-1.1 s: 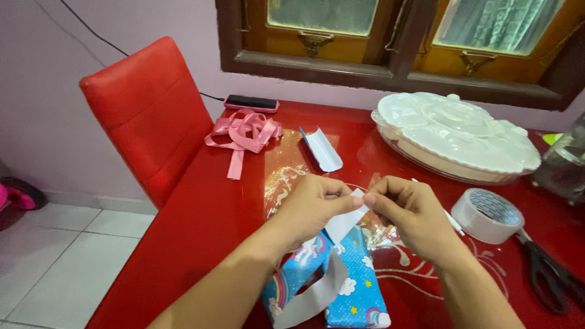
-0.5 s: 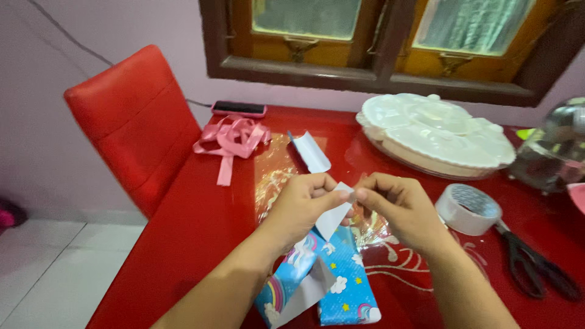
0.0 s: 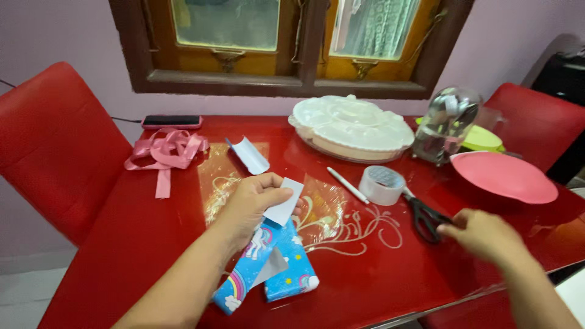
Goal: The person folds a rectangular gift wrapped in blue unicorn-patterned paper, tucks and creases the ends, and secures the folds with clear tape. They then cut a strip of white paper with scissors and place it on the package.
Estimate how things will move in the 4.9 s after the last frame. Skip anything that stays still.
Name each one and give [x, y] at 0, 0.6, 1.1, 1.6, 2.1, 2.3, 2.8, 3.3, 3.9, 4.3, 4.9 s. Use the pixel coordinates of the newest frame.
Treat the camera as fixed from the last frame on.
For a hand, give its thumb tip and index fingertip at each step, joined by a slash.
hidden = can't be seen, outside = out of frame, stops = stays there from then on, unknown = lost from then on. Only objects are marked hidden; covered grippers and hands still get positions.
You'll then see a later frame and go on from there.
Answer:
black-handled scissors: [422, 214] [433, 222] [398, 224] [342, 241] [345, 225] [343, 226] [344, 230] [342, 230] [343, 232] [349, 235] [277, 179]
long strip of unicorn wrapping paper: [259, 245] [256, 245] [249, 233] [247, 232] [250, 248] [243, 250] [239, 253] [236, 253] [232, 253] [231, 254] [243, 223]
left hand: [290, 190]/[291, 193] [291, 188]/[293, 184] [273, 168]/[279, 175] [269, 166]/[281, 172] [296, 200]/[299, 192] [298, 208]/[300, 200] [294, 220]/[302, 206] [293, 217]/[299, 204] [292, 219]/[298, 206] [291, 219]/[296, 206] [259, 167]/[256, 159]
right hand: [439, 229]/[455, 225] [442, 231]/[452, 238] [442, 248]/[414, 232] [402, 253]/[350, 268] [423, 233]/[361, 267] [427, 232]/[365, 268] [428, 235]/[371, 269] [419, 240]/[370, 271] [413, 247]/[375, 277] [406, 247]/[381, 265] [267, 226]/[279, 208]

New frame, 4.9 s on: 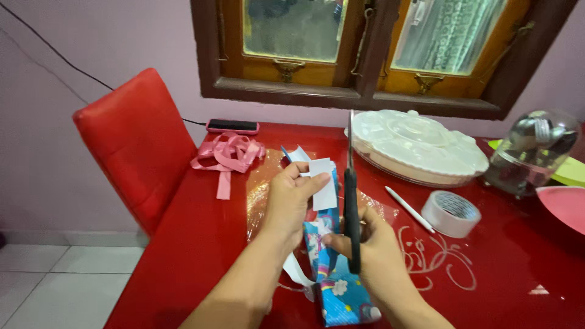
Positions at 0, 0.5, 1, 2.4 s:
black-handled scissors: [351, 192] [386, 104] [362, 145] [325, 196]
long strip of unicorn wrapping paper: [320, 236] [349, 171] [390, 181] [390, 181]
small white paper piece: [322, 185] [300, 176] [311, 173] [295, 172]
left hand: [325, 177]/[321, 168] [297, 160]/[291, 169] [304, 166]/[304, 166] [292, 154]/[295, 157]
right hand: [329, 237]/[341, 221] [363, 129]/[380, 125] [342, 174]/[349, 168] [342, 229]/[323, 228]

